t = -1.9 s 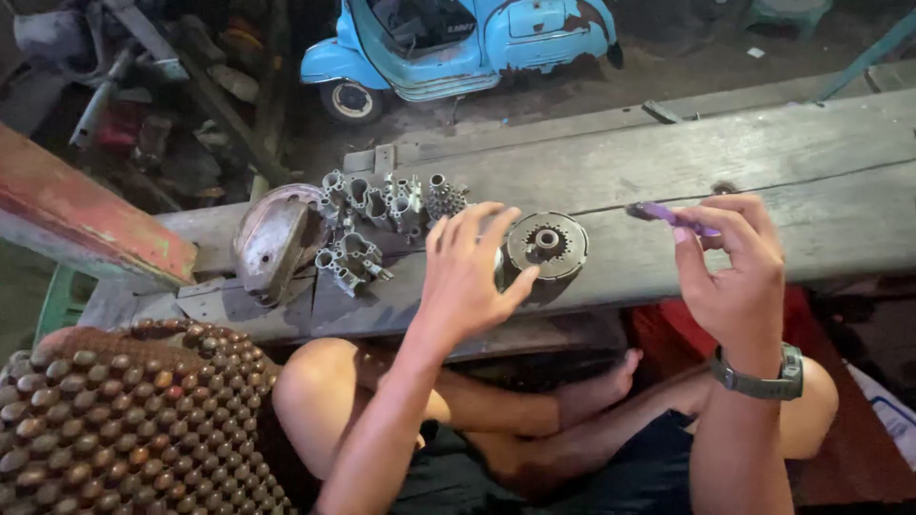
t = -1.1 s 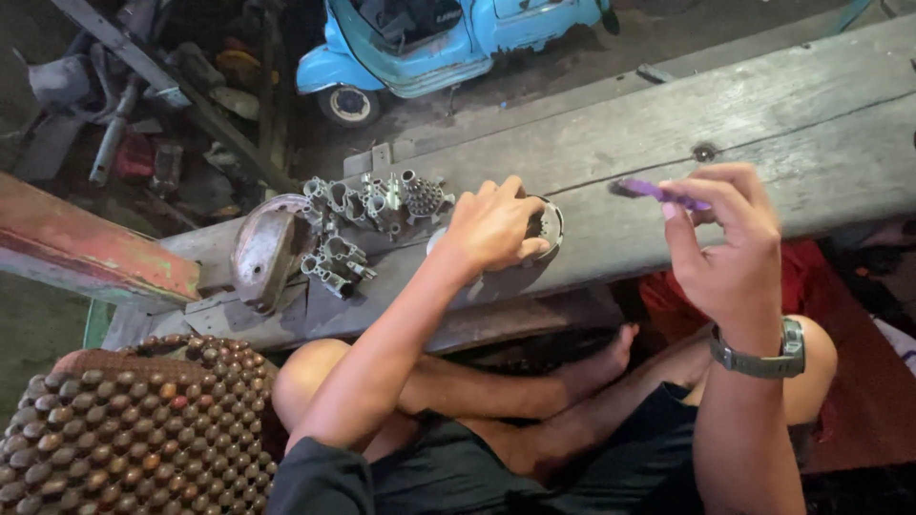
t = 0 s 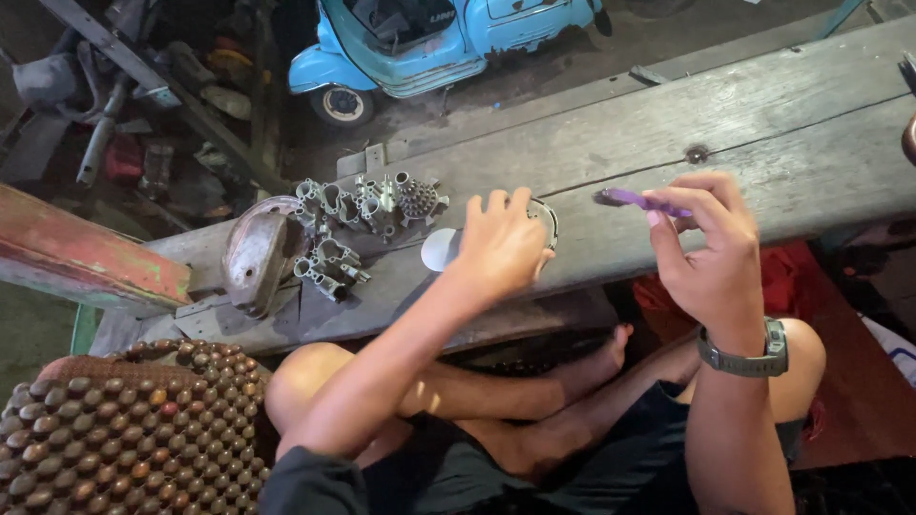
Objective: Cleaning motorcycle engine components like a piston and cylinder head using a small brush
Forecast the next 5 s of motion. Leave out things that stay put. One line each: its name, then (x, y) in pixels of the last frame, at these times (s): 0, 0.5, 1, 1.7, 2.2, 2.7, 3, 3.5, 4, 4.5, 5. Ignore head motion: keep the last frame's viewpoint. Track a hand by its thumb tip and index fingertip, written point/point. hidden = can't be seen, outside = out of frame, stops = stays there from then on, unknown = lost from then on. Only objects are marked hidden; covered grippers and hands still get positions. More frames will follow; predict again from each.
purple toothbrush: (653, 205) (640, 210) (621, 211) (619, 214) (620, 215) (629, 209) (625, 213) (624, 212) (624, 217) (615, 220) (614, 218)
thin toothed steel clutch plate: (541, 223) (541, 223) (541, 223) (541, 223) (541, 223) (541, 223) (541, 223) (541, 223) (521, 234) stops
left hand: (545, 252)/(523, 238) (555, 253)/(527, 233) (555, 251)/(531, 242) (546, 261)/(523, 225) (509, 213)/(521, 199) (546, 246)/(521, 232) (546, 262)/(524, 244) (555, 248)/(527, 237) (498, 223)/(505, 202) stops
right hand: (654, 221)/(648, 198) (640, 214)/(633, 199) (622, 218)/(613, 206) (625, 221)/(617, 211) (626, 222)/(617, 210) (632, 217)/(625, 206) (626, 219)/(619, 208) (626, 218)/(618, 208) (626, 223)/(618, 213) (621, 226)/(610, 215) (623, 226)/(611, 216)

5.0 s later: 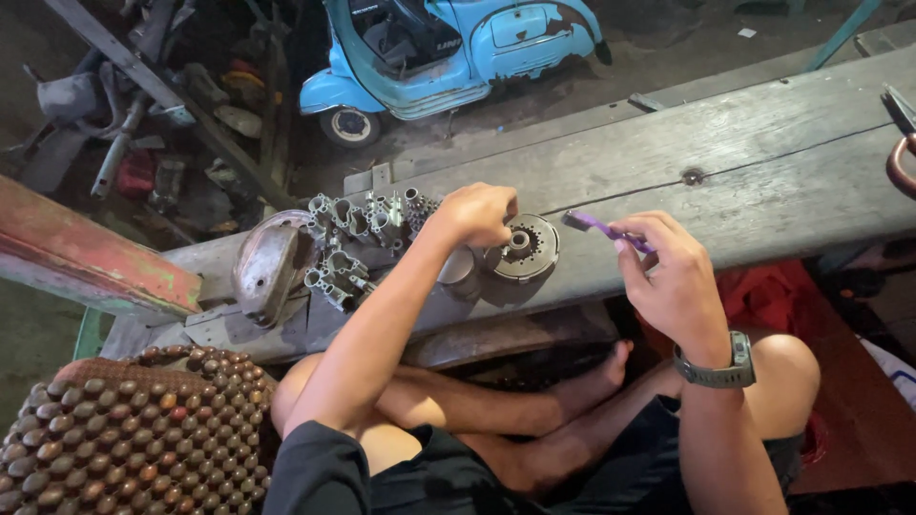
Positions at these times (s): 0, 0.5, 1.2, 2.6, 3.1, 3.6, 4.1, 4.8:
purple toothbrush: (613, 232) (616, 232) (569, 248) (582, 270) (582, 270) (582, 270) (587, 264) (643, 231)
thin toothed steel clutch plate: (522, 245) (522, 247) (522, 244) (521, 249) (522, 249) (522, 250) (523, 230) (601, 203)
left hand: (504, 232)/(508, 214) (509, 231)/(508, 223) (509, 230)/(506, 225) (508, 240)/(509, 221) (509, 239)/(509, 223) (514, 238)/(510, 227) (522, 214)/(525, 198) (544, 236)/(545, 221)
right hand: (621, 240)/(610, 230) (627, 241)/(613, 230) (577, 269)/(573, 258) (587, 265)/(580, 259) (587, 270)/(580, 263) (585, 272)/(580, 265) (585, 263)/(578, 253) (645, 231)/(639, 217)

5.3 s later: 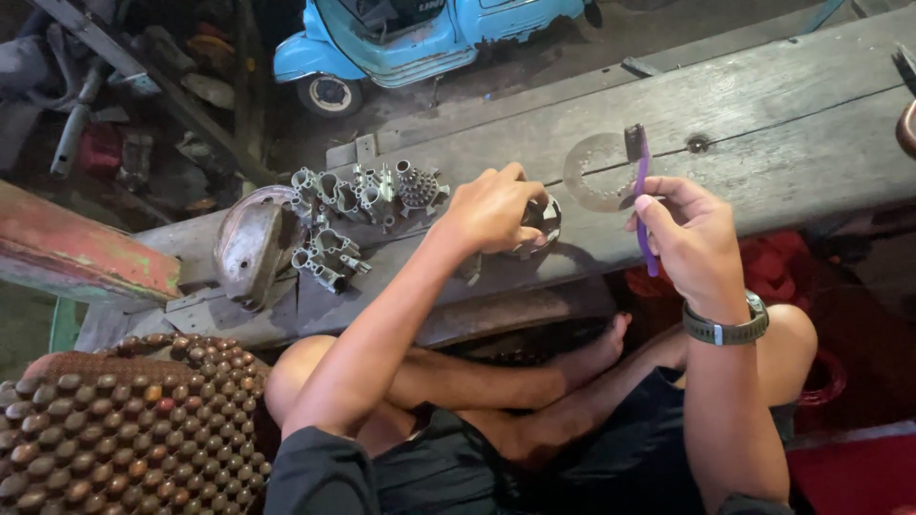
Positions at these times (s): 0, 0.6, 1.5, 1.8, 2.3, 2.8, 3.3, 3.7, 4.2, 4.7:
purple toothbrush: (640, 197) (638, 200) (637, 201) (633, 207) (620, 193) (634, 191) (614, 210) (541, 261) (522, 272) (533, 270)
thin toothed steel clutch plate: (603, 172) (604, 178) (606, 180) (599, 182) (594, 194) (598, 207) stops
silver piston: (467, 263) (467, 263) (467, 263) (467, 263) (459, 256) (454, 250) (422, 263) (418, 292) (379, 326) (356, 354)
left hand: (537, 239)/(538, 205) (534, 244)/(541, 211) (532, 245)/(539, 204) (534, 237)/(537, 199) (527, 242)/(507, 172) (476, 270)/(469, 207) (492, 268)/(471, 200) (475, 270)/(478, 221) (466, 273)/(484, 233) (450, 289)/(480, 244)
right hand: (642, 202)/(640, 187) (639, 199)/(636, 186) (640, 199)/(635, 186) (635, 209)/(630, 195) (625, 217)/(619, 201) (638, 218)/(645, 206) (621, 230)/(621, 210) (554, 268)/(542, 252) (536, 271)/(526, 259) (551, 273)/(543, 255)

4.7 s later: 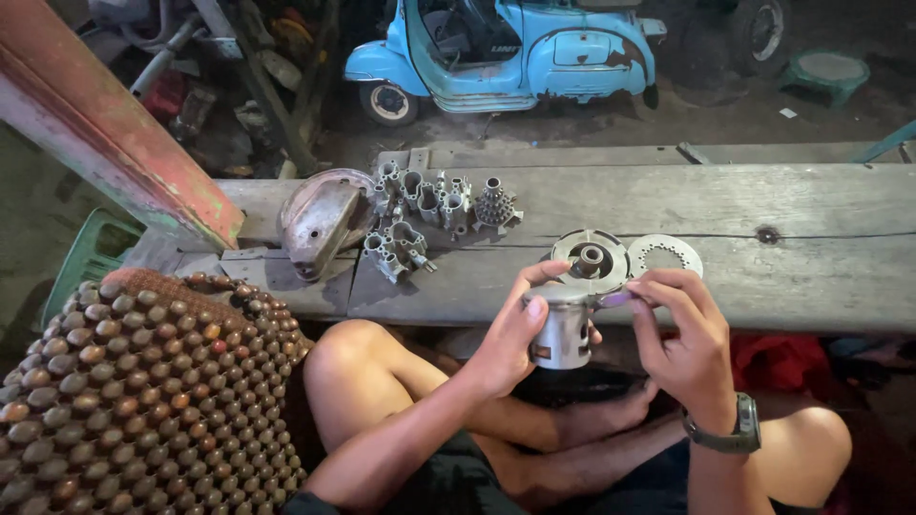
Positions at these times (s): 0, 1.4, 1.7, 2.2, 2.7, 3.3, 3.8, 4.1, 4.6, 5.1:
purple toothbrush: (618, 299) (619, 311) (617, 316) (625, 303) (614, 322) (630, 295) (715, 260) (724, 272) (702, 264) (738, 273)
thin toothed steel clutch plate: (664, 260) (664, 260) (664, 260) (664, 260) (664, 260) (664, 260) (664, 260) (664, 260) (658, 262) (697, 272)
silver piston: (560, 325) (561, 341) (561, 340) (560, 342) (562, 337) (561, 327) (530, 283) (518, 277) (510, 281) (499, 274)
left hand: (543, 299)/(567, 264) (548, 323)/(577, 287) (540, 318)/(576, 280) (526, 313)/(574, 280) (542, 325)/(577, 275) (546, 334)/(570, 270) (555, 305)/(540, 240) (553, 298)/(529, 238) (548, 305)/(525, 242) (624, 378)/(621, 323)
right hand: (634, 306)/(635, 287) (630, 310)/(633, 292) (631, 315)/(634, 297) (643, 294)/(636, 286) (627, 307)/(622, 297) (647, 289)/(639, 279) (718, 277)/(724, 257) (690, 274)/(717, 256) (638, 279)/(700, 259) (717, 281)/(747, 247)

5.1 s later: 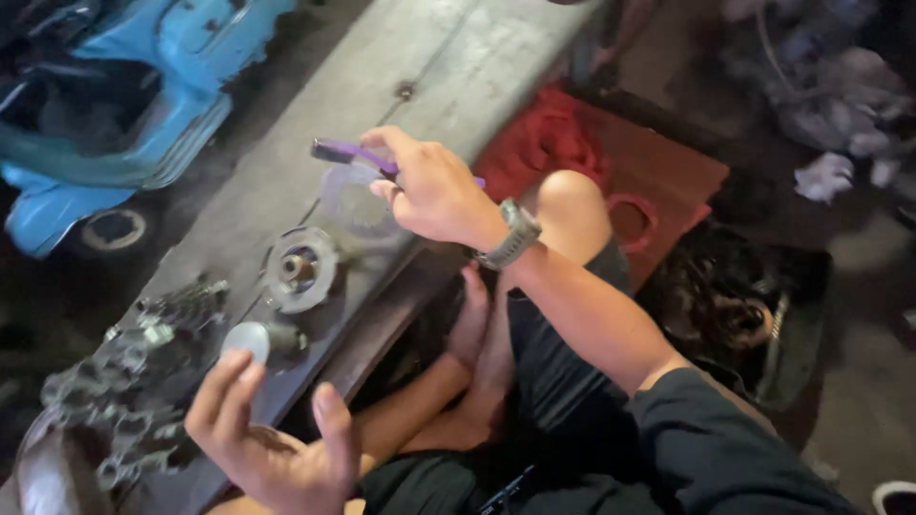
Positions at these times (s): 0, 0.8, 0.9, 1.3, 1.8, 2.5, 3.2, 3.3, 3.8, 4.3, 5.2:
purple toothbrush: (389, 167) (771, 305) (764, 318) (760, 262) (521, 208) (272, 251) (304, 283) (298, 290) (284, 309) (285, 304) (280, 312)
thin toothed steel clutch plate: (361, 199) (743, 333) hidden hidden hidden hidden hidden hidden hidden hidden hidden
silver piston: (262, 346) (262, 346) (262, 346) (262, 346) (262, 346) (283, 323) (264, 363) (274, 365) (292, 377) (292, 359) (288, 372)
left hand: (325, 390)/(254, 372) (717, 371)/(728, 352) (722, 370)/(729, 353) (709, 351)/(715, 337) (443, 308)/(432, 284) (300, 335)/(226, 307) (241, 406)/(209, 327) (248, 410)/(231, 329) (242, 440)/(269, 338) (268, 387)/(251, 319) (251, 417)/(266, 329)
right hand: (384, 189)/(370, 142) (753, 318)/(762, 315) (756, 330)/(757, 325) (768, 283)/(759, 277) (526, 223)/(486, 197) (274, 264)/(255, 251) (310, 292)/(280, 284) (304, 297)/(277, 290) (296, 309)/(270, 301) (294, 303)/(272, 298) (289, 305)/(263, 302)

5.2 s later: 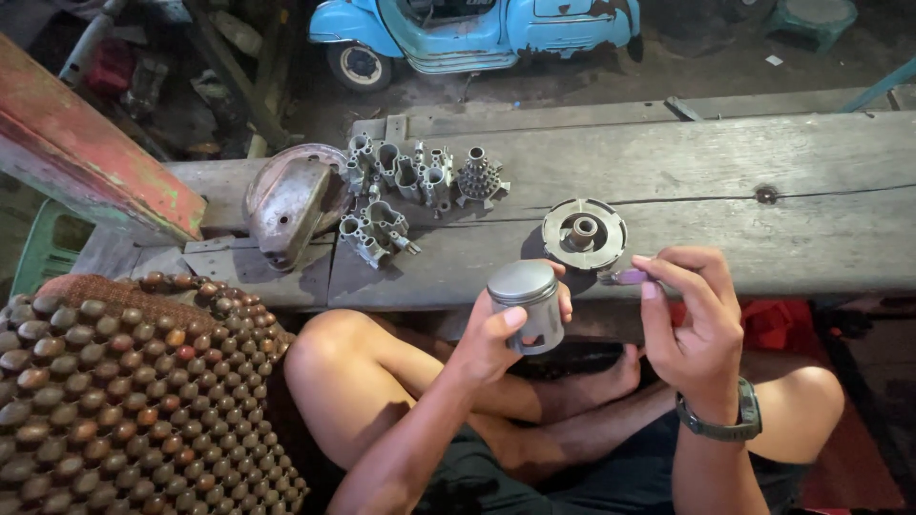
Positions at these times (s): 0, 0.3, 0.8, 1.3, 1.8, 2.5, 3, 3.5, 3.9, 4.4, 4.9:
purple toothbrush: (637, 276) (640, 272) (644, 271) (642, 275) (639, 281) (759, 249) (898, 210) (720, 255) (602, 292) (592, 305) (604, 284)
silver piston: (525, 306) (531, 306) (544, 298) (542, 311) (532, 313) (616, 356) (608, 360) (537, 311) (536, 323) stops
left hand: (516, 319)/(557, 265) (534, 312)/(555, 268) (517, 289)/(559, 242) (506, 305)/(568, 254) (483, 289)/(566, 262) (581, 308)/(650, 338) (570, 312)/(645, 339) (499, 276)/(573, 271) (485, 305)/(558, 278) (491, 312)/(561, 281) (507, 314)/(565, 279)

